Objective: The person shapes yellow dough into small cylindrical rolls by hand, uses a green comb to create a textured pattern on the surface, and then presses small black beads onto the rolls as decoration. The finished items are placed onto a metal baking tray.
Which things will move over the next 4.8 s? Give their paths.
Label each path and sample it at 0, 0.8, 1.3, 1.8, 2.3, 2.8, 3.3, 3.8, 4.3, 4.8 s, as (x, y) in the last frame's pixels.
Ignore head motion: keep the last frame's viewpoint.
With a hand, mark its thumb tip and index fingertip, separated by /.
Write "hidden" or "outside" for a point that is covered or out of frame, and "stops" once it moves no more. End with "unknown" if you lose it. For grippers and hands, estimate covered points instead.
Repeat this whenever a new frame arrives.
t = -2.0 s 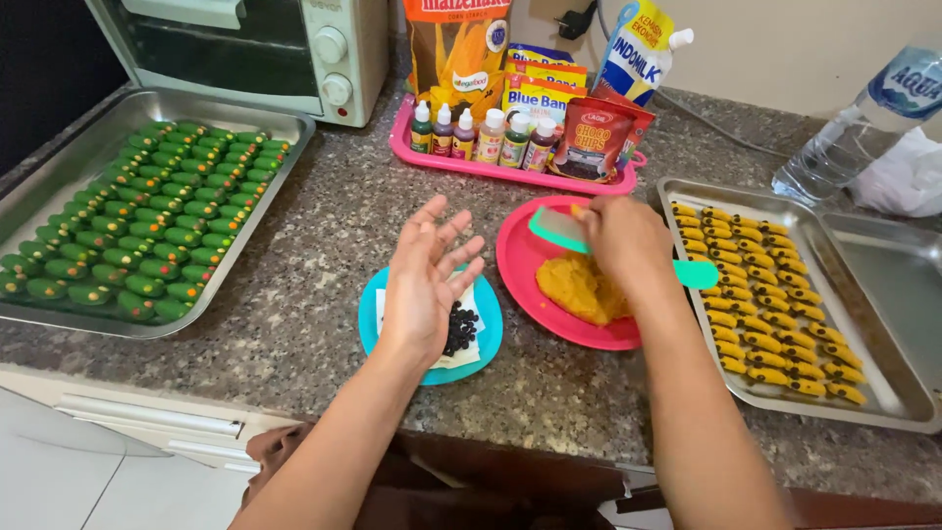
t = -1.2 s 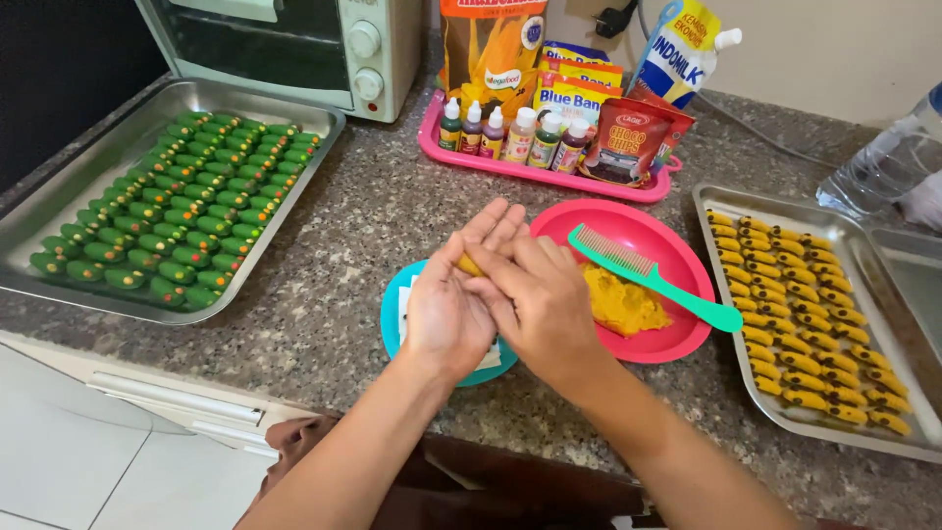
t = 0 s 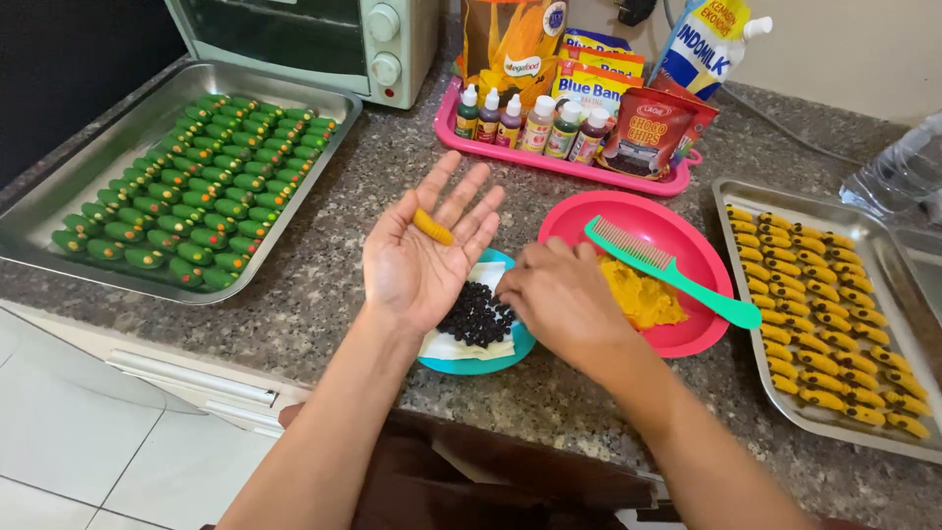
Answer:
yellow dough roll: (433, 227) (494, 265) (482, 259) (431, 233) (438, 237) (440, 239) (430, 238) (433, 242) (440, 246) (454, 251)
left hand: (414, 192)/(454, 154) (488, 237)/(523, 203) (468, 231)/(505, 202) (404, 198)/(443, 165) (413, 200)/(457, 167) (420, 205)/(457, 171) (404, 207)/(437, 180) (406, 211)/(432, 188) (418, 218)/(443, 187) (432, 221)/(458, 189)
right hand: (506, 300)/(509, 298) (500, 252)/(503, 247) (501, 263)/(487, 242) (508, 312)/(512, 304) (497, 319)/(507, 311) (493, 315)/(502, 313) (502, 320)/(505, 305) (494, 309)/(509, 297) (498, 306)/(504, 295) (496, 295)/(497, 282)

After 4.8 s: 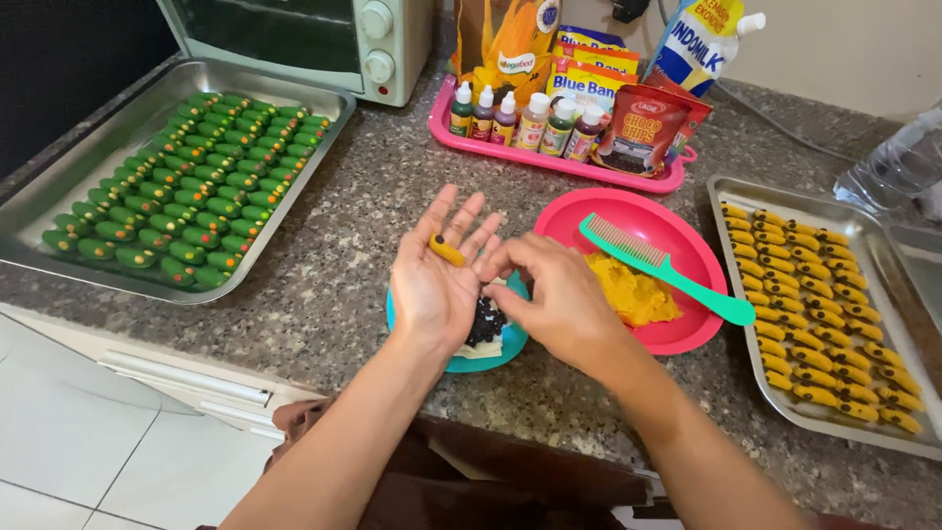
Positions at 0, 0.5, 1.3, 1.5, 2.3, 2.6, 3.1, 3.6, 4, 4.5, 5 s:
green comb: (665, 271) (665, 271) (665, 271) (665, 271) (665, 271) (665, 271) (665, 271) (665, 271) (665, 271) (665, 271) (640, 252)
yellow dough roll: (447, 250) (478, 278) (477, 269) (480, 270) (495, 242) (722, 247) outside outside outside outside outside
left hand: (424, 220)/(451, 188) (467, 245)/(493, 212) (458, 249)/(498, 206) (461, 250)/(501, 204) (403, 230)/(473, 191) (422, 221)/(476, 190) (449, 230)/(488, 200) (436, 225)/(472, 199) (441, 228)/(475, 203) (411, 214)/(464, 193) (402, 207)/(462, 186)
right hand: (490, 294)/(491, 280) (471, 284)/(472, 272) (473, 282)/(479, 251) (466, 282)/(479, 254) (494, 253)/(504, 237) (713, 255)/(714, 241) outside outside outside (731, 320)/(733, 271) (641, 273)/(640, 239)

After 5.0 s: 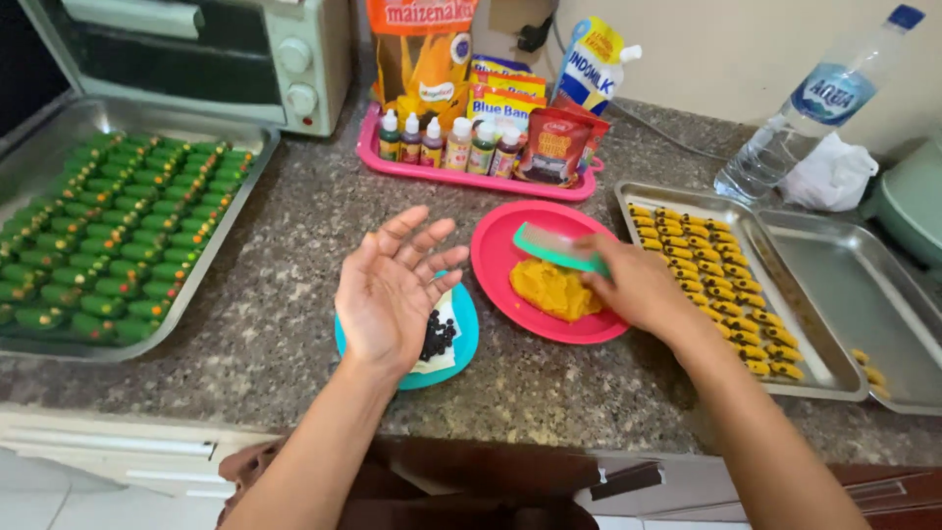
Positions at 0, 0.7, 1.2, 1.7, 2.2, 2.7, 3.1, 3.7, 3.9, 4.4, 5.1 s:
green comb: (581, 258) (616, 277) stops
yellow dough roll: hidden hidden hidden hidden hidden hidden (557, 260) (539, 243) (548, 238) (448, 302) hidden
left hand: (364, 237)/(419, 212) (383, 245)/(438, 222) (391, 251)/(448, 228) (385, 246)/(437, 223) (389, 247)/(443, 227) (394, 248)/(447, 230) (398, 249)/(453, 230) (403, 251)/(455, 231) (405, 251)/(456, 231) (413, 255)/(468, 228) (380, 281)/(417, 235)
right hand: (583, 276)/(578, 245) (555, 283)/(541, 256) (555, 273)/(550, 262) (542, 270)/(545, 265) (552, 260)/(545, 258) (548, 266)/(550, 262) (562, 265)/(548, 251) (533, 256)/(525, 235) (557, 237)/(544, 225) (456, 308)/(444, 283) (404, 330)/(345, 224)

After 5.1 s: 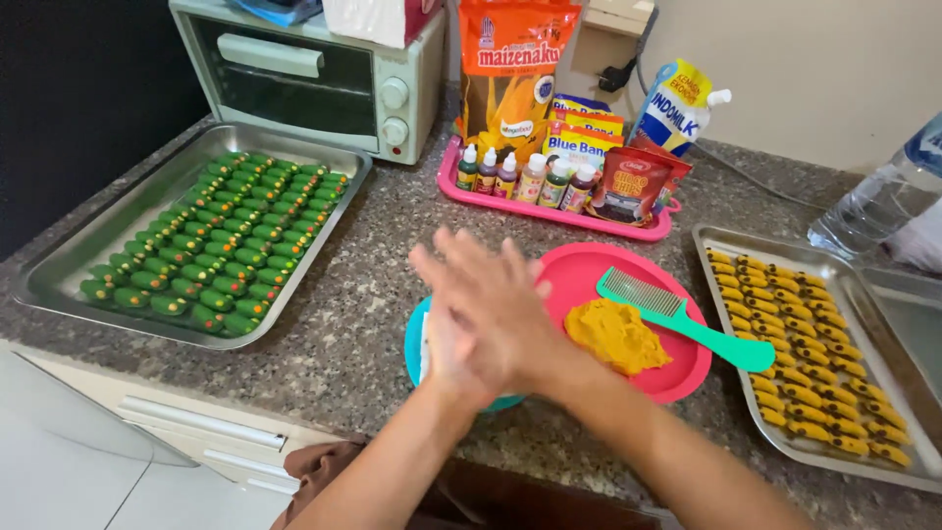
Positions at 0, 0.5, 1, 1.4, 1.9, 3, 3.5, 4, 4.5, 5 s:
green comb: (681, 319) (681, 319) (681, 319) (681, 319) (681, 319) (681, 319) (681, 319) (681, 319) (674, 311) (693, 293)
yellow dough roll: hidden hidden (499, 330) hidden hidden (494, 327) (489, 324) (474, 316) (691, 282) (719, 267)
left hand: (450, 294)/(486, 255) (439, 271)/(497, 245) (449, 270)/(520, 252) (468, 266)/(515, 251) (458, 262)/(515, 246) (450, 272)/(528, 261) (446, 263)/(523, 255) (420, 258)/(491, 238) (419, 242)/(427, 212) (472, 261)/(481, 234)
right hand: (469, 341)/(424, 240) (459, 431)/(378, 314) (517, 257)/(478, 168) (495, 333)/(428, 227) (462, 362)/(414, 249) (481, 272)/(467, 177) (463, 288)/(460, 181) (463, 335)/(462, 298) (679, 289)/(696, 281) (707, 282)/(730, 274)

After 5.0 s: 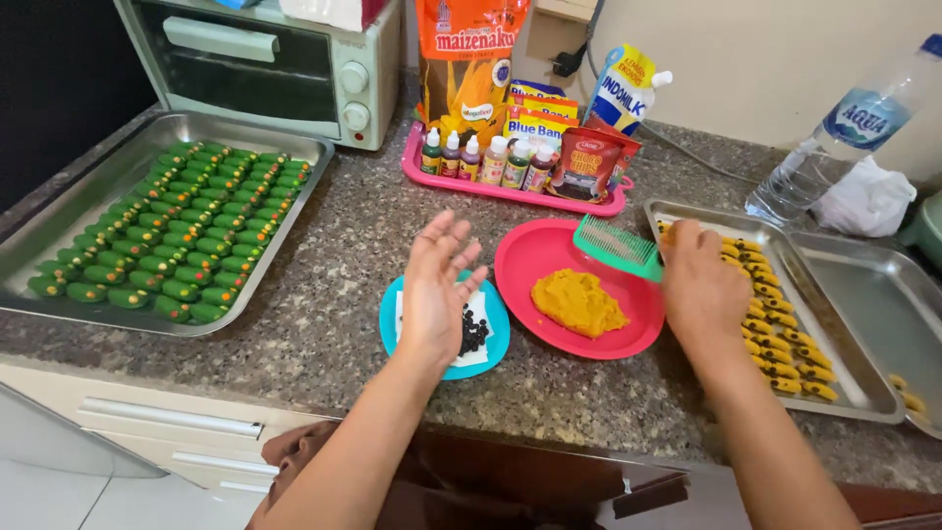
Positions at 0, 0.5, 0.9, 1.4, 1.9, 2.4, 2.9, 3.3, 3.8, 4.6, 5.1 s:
green comb: (648, 261) (554, 281) (525, 273) (526, 272) (548, 271) (546, 286) (526, 270) (546, 266) (609, 274) (618, 277) (618, 277)
yellow dough roll: (670, 236) (578, 250) (526, 262) (509, 269) (504, 266) (498, 262) (493, 258) (518, 235) (577, 231) (404, 249) (399, 247)
left hand: (444, 238)/(450, 213) (479, 255)/(505, 246) (468, 252)/(493, 236) (486, 259)/(494, 242) (461, 259)/(477, 251) (484, 262)/(489, 248) (464, 255)/(478, 243) (472, 252)/(481, 238) (452, 244)/(464, 223) (384, 215)/(411, 185) (381, 212)/(408, 183)
right hand: (660, 250)/(679, 241) (568, 259)/(575, 243) (518, 271)/(521, 253) (502, 269)/(496, 247) (447, 252)/(434, 204) (470, 206)/(471, 171) (496, 272)/(491, 250) (522, 245)/(518, 235) (584, 236)/(579, 234) (480, 259)/(484, 254) (455, 324)/(456, 310)

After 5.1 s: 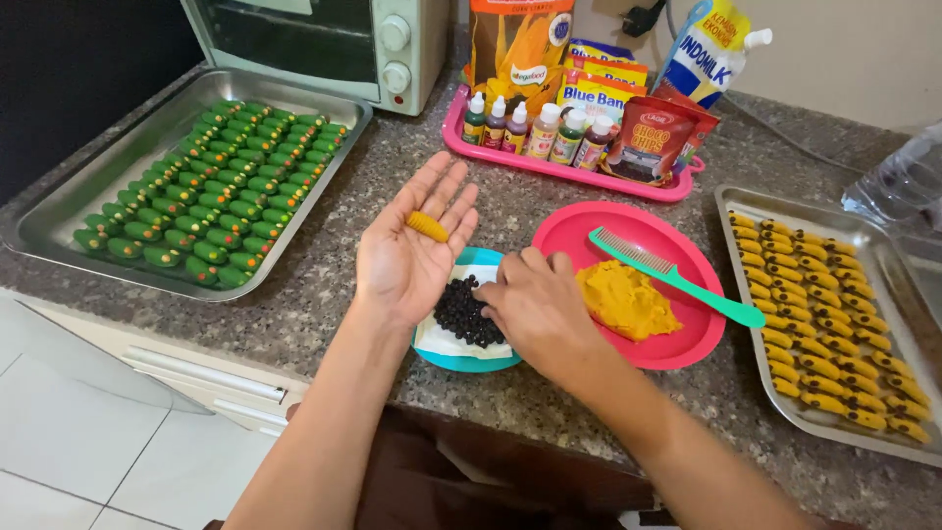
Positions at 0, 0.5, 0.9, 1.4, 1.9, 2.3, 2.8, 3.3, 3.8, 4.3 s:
yellow dough roll: (427, 227) (428, 227) (424, 229) (431, 233) (441, 239) (474, 258) (497, 271) (490, 265) (434, 236) (437, 238)
left hand: (409, 187)/(443, 156) (412, 188)/(445, 153) (408, 190)/(438, 153) (418, 194)/(450, 158) (430, 201)/(464, 167) (469, 220)/(504, 193) (494, 240)/(524, 220) (484, 231)/(517, 209) (422, 199)/(459, 167) (410, 195)/(460, 169)
right hand: (483, 313)/(485, 298) (484, 303)/(488, 298) (484, 317)/(488, 310) (476, 322)/(479, 313) (491, 308)/(494, 303) (513, 260)/(508, 251) (504, 261)/(501, 255) (516, 268)/(493, 234) (506, 300)/(503, 292) (496, 313)/(499, 303)

